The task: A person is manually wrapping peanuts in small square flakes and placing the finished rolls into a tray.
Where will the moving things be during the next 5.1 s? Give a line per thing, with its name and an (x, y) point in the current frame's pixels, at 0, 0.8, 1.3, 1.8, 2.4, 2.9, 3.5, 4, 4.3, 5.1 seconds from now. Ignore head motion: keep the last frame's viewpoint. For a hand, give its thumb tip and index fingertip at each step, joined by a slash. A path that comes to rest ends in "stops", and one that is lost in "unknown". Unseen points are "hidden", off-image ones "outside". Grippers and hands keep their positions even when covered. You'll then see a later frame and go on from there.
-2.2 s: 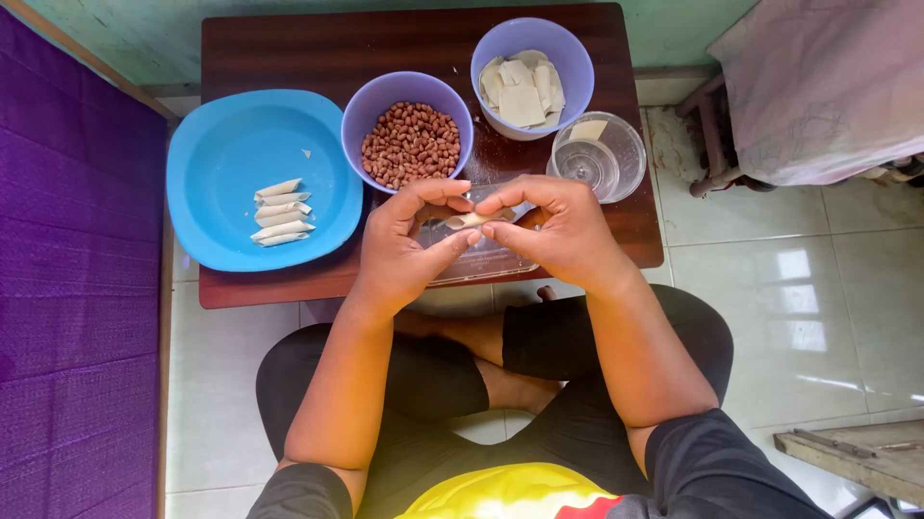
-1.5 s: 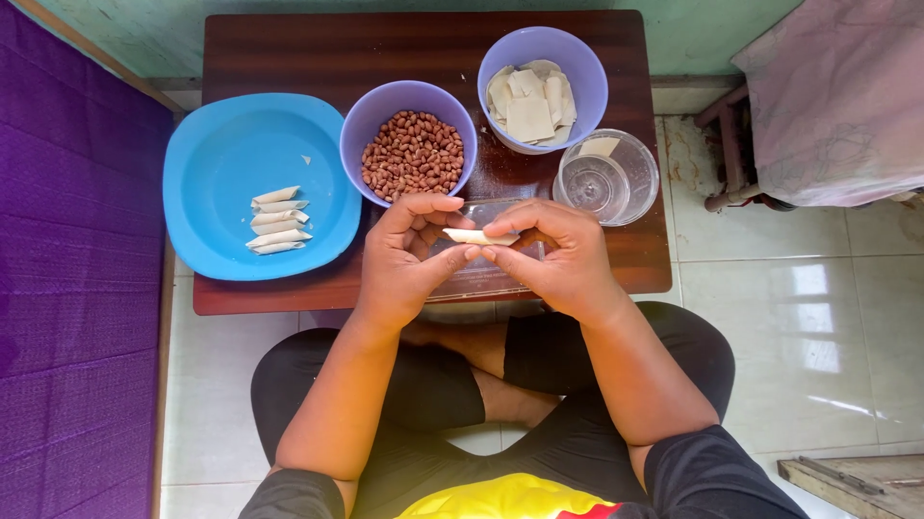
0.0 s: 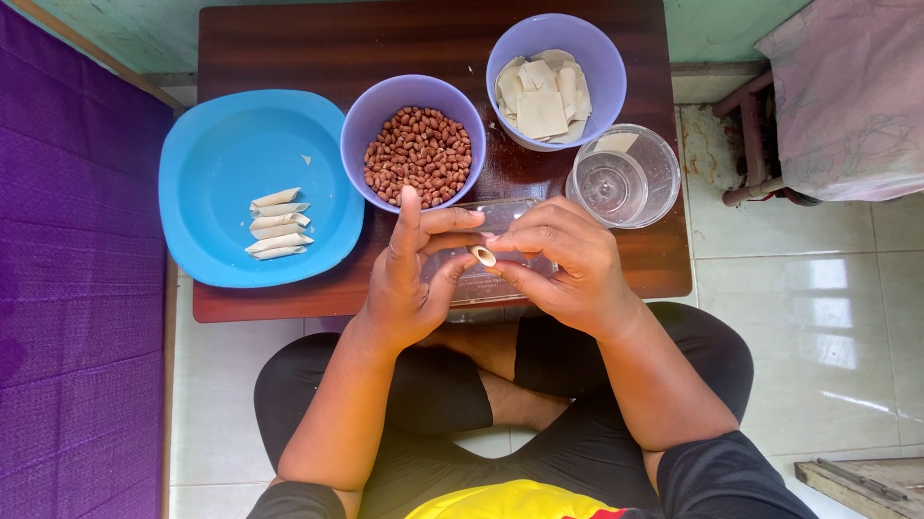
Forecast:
left hand: (468, 252)/(408, 184) (482, 258)/(459, 196) (479, 253)/(463, 197) (475, 250)/(458, 197) (474, 251)/(455, 205) (473, 249)/(454, 202) (479, 253)/(458, 202) (485, 260)/(489, 239) (486, 262)/(490, 244) (488, 264)/(492, 257)
right hand: (485, 257)/(490, 244) (485, 270)/(491, 257) (489, 264)/(493, 256) (494, 255)/(497, 253) (500, 244)/(500, 248) (505, 238)/(506, 243) (502, 242)/(505, 240) (501, 245)/(508, 245) stops

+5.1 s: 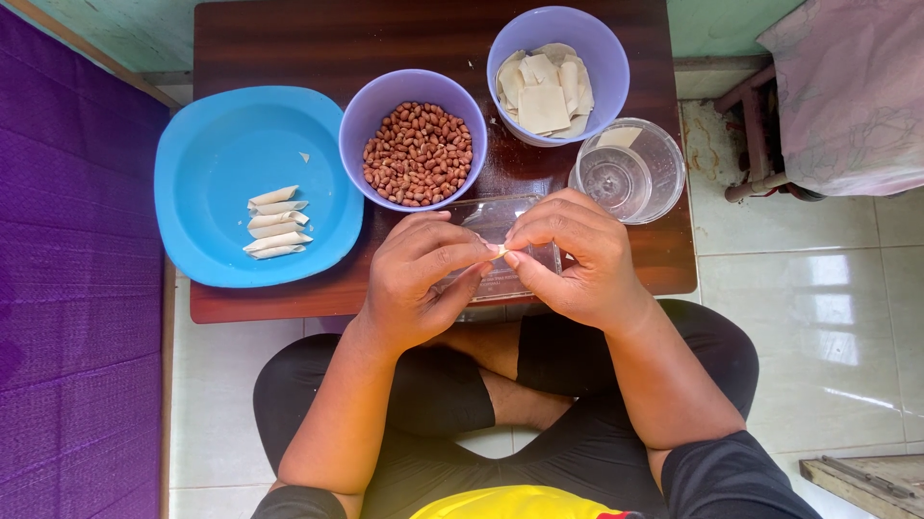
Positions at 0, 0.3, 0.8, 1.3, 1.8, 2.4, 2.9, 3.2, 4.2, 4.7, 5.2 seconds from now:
small cream pastry roll: (498, 251) (498, 251) (497, 252) (499, 254) (498, 254) (497, 256) (496, 253) (496, 253) (482, 254) stops
left hand: (489, 261)/(493, 254) (487, 262)/(496, 257) (486, 261)/(497, 258) (486, 261)/(499, 263) (485, 261)/(498, 263) (483, 262)/(499, 269) (484, 262)/(502, 262) (485, 261)/(503, 262) (485, 257)/(486, 241) (483, 258)/(474, 235) (479, 263)/(467, 231)

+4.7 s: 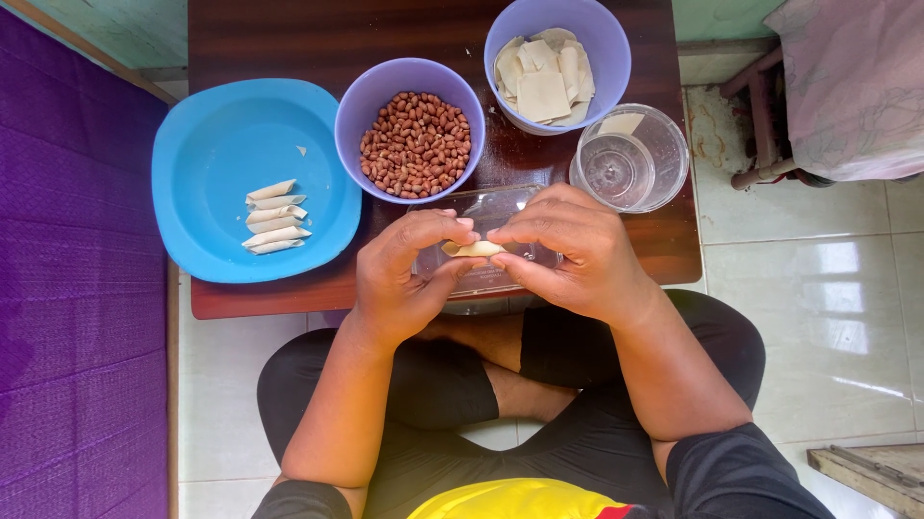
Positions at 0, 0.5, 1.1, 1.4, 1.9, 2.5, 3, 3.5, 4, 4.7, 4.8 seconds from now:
small cream pastry roll: (475, 249) (482, 249) (489, 247) (495, 251) (496, 252) (498, 259) (502, 238) (500, 233) stops
right hand: (495, 251)/(497, 245) (496, 246)/(498, 244) (498, 244)/(498, 244) (495, 249)/(493, 243) (494, 251)/(491, 244) (492, 262)/(495, 253) (497, 258)/(499, 204) (494, 253)/(499, 189) (491, 252)/(496, 199) stops

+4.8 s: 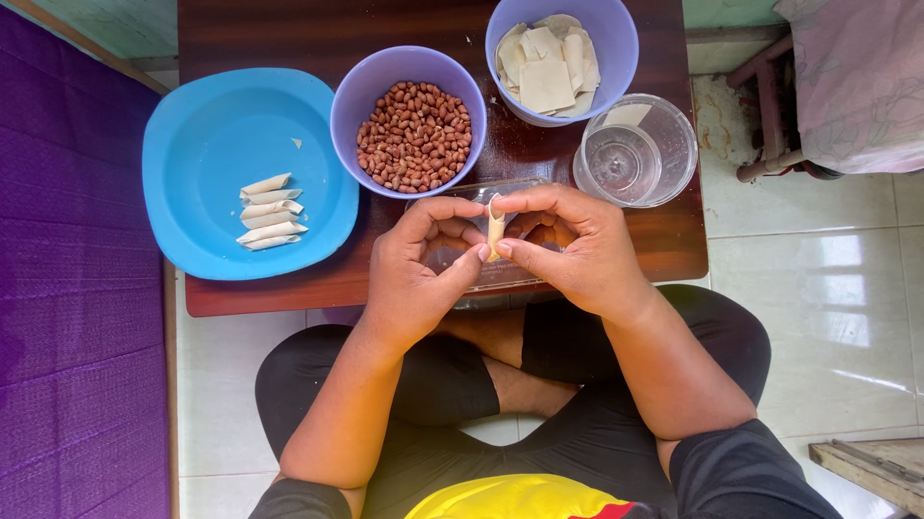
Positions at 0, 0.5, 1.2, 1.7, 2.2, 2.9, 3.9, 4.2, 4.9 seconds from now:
small cream pastry roll: (495, 232) (497, 231) (497, 226) (495, 223) (497, 224) (502, 225) (424, 260) (338, 258) (235, 142)
left hand: (488, 250)/(482, 210) (486, 248)/(482, 212) (488, 246)/(486, 214) (491, 246)/(483, 218) (495, 247)/(481, 215) (498, 248)/(489, 218) (396, 280)/(400, 267) (301, 274)/(307, 265) (208, 166)/(205, 142)
right hand: (498, 247)/(500, 201) (497, 247)/(499, 201) (498, 242)/(499, 200) (496, 237)/(498, 188) (505, 238)/(501, 197) (505, 239)/(512, 202) (436, 267)/(435, 256) (353, 262)/(341, 261) (267, 157)/(247, 147)

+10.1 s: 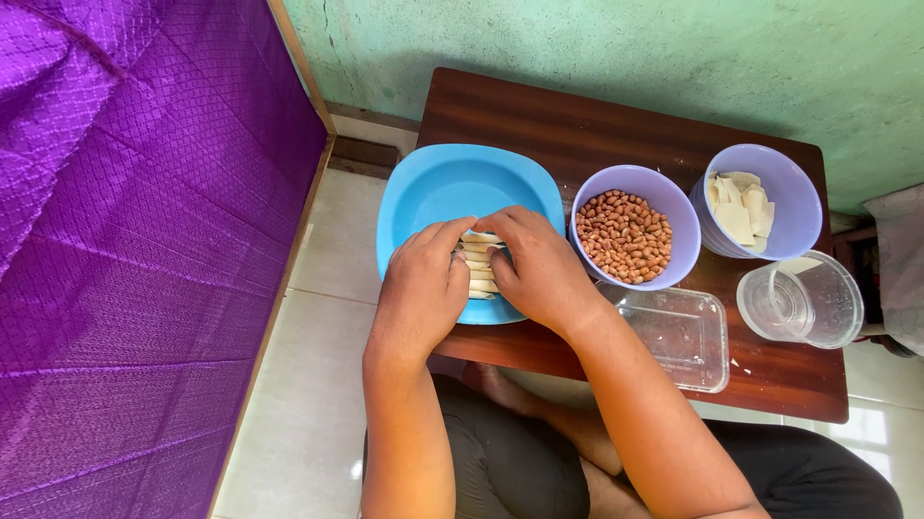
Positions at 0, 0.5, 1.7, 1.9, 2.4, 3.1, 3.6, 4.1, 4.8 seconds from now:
left hand: (453, 259)/(473, 219) (469, 282)/(479, 221) (597, 483)/(570, 358) outside/(546, 425) outside/(599, 486) (719, 481)/(710, 392) (647, 301)/(654, 240) (584, 280)/(573, 199) (575, 270)/(574, 226)
right hand: (497, 252)/(477, 226) (487, 297)/(483, 227) outside/(719, 446) outside/(757, 485) outside outside/(844, 459) (754, 352)/(753, 272) (605, 272)/(606, 204) (599, 267)/(603, 231)

